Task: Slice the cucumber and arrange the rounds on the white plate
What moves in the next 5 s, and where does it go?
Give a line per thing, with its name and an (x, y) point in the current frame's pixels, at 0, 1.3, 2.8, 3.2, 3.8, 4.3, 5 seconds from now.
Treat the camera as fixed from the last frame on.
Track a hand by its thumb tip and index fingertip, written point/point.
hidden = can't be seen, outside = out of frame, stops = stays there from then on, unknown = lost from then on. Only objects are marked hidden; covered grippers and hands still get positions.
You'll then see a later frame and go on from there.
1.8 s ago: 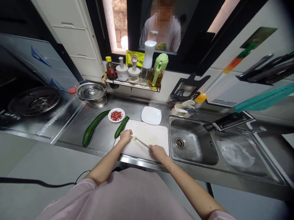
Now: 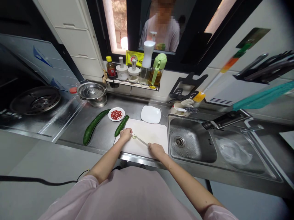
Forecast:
kitchen knife with black handle: (145, 143) (147, 145) (149, 145) (148, 145) (151, 143) (166, 141) (166, 139)
thin cucumber slice: (134, 136) (134, 136) (125, 139) (124, 139) (125, 140) hidden hidden
round cucumber slice: (134, 137) (134, 137) (126, 140) (124, 140) (125, 140) hidden hidden
left hand: (131, 135)/(131, 133) (131, 135)/(132, 134) (125, 139)/(124, 138) (122, 139)/(122, 138) (124, 137)/(123, 135) (129, 135)/(129, 134) (133, 130)/(133, 130)
right hand: (150, 147)/(150, 147) (153, 150)/(153, 150) (153, 149)/(153, 150) (153, 149)/(153, 149) (154, 148)/(155, 149) (164, 139)/(165, 139) (164, 140)/(168, 139)

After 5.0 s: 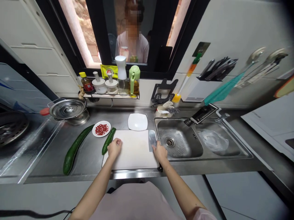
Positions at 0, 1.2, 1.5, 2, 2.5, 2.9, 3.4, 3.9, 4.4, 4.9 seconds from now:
white square plate: (138, 122) (138, 122) (137, 121) (135, 129) (133, 146) stops
left hand: (120, 142)/(120, 142) (128, 128)/(129, 126) (128, 129)/(129, 127) (124, 140)/(124, 136) (119, 157)/(122, 154) (118, 159)/(120, 156) (119, 160)/(121, 155) (117, 167)/(117, 163) (111, 157)/(109, 154) (111, 155)/(110, 155)
right hand: (154, 145)/(157, 142) (147, 125)/(148, 125) (148, 127)/(147, 125) (147, 135)/(146, 133) (147, 152)/(146, 150) (146, 154)/(145, 151) (146, 154)/(144, 152) (144, 150)/(143, 146) (117, 151)/(116, 151) (112, 154)/(112, 153)

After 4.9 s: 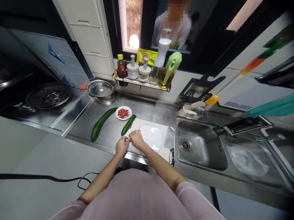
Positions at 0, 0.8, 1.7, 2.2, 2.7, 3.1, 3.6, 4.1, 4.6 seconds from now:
thin cucumber slice: (129, 139) (130, 139) (145, 134) (149, 131) stops
left hand: (129, 139)/(128, 139) (129, 138)/(129, 137) (144, 133)/(143, 135) (149, 130)/(148, 131) (152, 130)/(149, 131) (152, 130)/(150, 129) (151, 131)/(150, 127) (150, 130)/(151, 127) (149, 129)/(151, 126)
right hand: (130, 138)/(130, 137) (131, 136)/(131, 137) (147, 135)/(145, 135) (151, 133)/(150, 132) (153, 132)/(152, 133) stops

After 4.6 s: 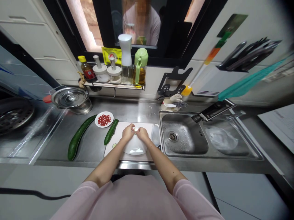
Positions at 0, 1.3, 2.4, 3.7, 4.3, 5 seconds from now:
left hand: (133, 130)/(134, 127) (135, 131)/(136, 128) (135, 130)/(134, 128) (134, 130)/(133, 128) (119, 135)/(119, 133) (113, 148)/(111, 146)
right hand: (137, 132)/(137, 132) (137, 131)/(137, 131) (138, 131)/(138, 132) (138, 131)/(137, 131) (144, 132)/(143, 133) (141, 139)/(141, 140)

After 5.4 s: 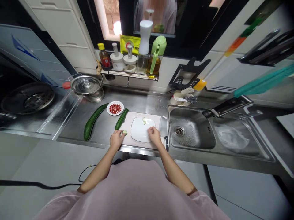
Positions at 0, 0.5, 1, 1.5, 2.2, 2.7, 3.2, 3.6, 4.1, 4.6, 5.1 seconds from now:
thin cucumber slice: (124, 132) (125, 132) (127, 129) (133, 127) (135, 125) (136, 124) (138, 125) (142, 126) (145, 122) stops
left hand: (124, 133)/(123, 132) (124, 132)/(122, 133) (126, 129)/(125, 129) (133, 125)/(131, 126) (136, 124)/(134, 122) (136, 124)/(133, 120) (138, 127)/(137, 121) (142, 128)/(142, 125) (144, 122)/(144, 121) stops
right hand: (149, 129)/(149, 131) (147, 130)/(147, 132) (141, 129)/(141, 131) (135, 127)/(135, 128) (138, 126)/(137, 127) (138, 125)/(138, 129) (139, 125)/(141, 129) (143, 126)/(146, 128) (146, 121)/(147, 121) stops

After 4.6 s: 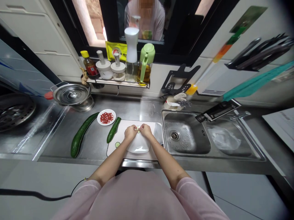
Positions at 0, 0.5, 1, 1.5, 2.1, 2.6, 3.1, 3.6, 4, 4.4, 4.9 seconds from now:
left hand: (137, 130)/(137, 129) (136, 130)/(136, 129) (137, 129)/(136, 129) (137, 129)/(136, 129) (137, 129)/(136, 129) (137, 129)/(136, 129) (137, 128)/(136, 129) (134, 126)/(133, 127) (127, 127)/(127, 127) (118, 137)/(118, 137) (112, 144)/(112, 144)
right hand: (140, 129)/(140, 129) (140, 128)/(141, 128) (143, 129)/(144, 129) (142, 129)/(144, 129) (141, 131)/(142, 131) (141, 127)/(142, 128) (139, 126)/(141, 126) (148, 123)/(149, 126) (155, 128)/(155, 131) (156, 136)/(156, 139) (153, 138)/(154, 140)

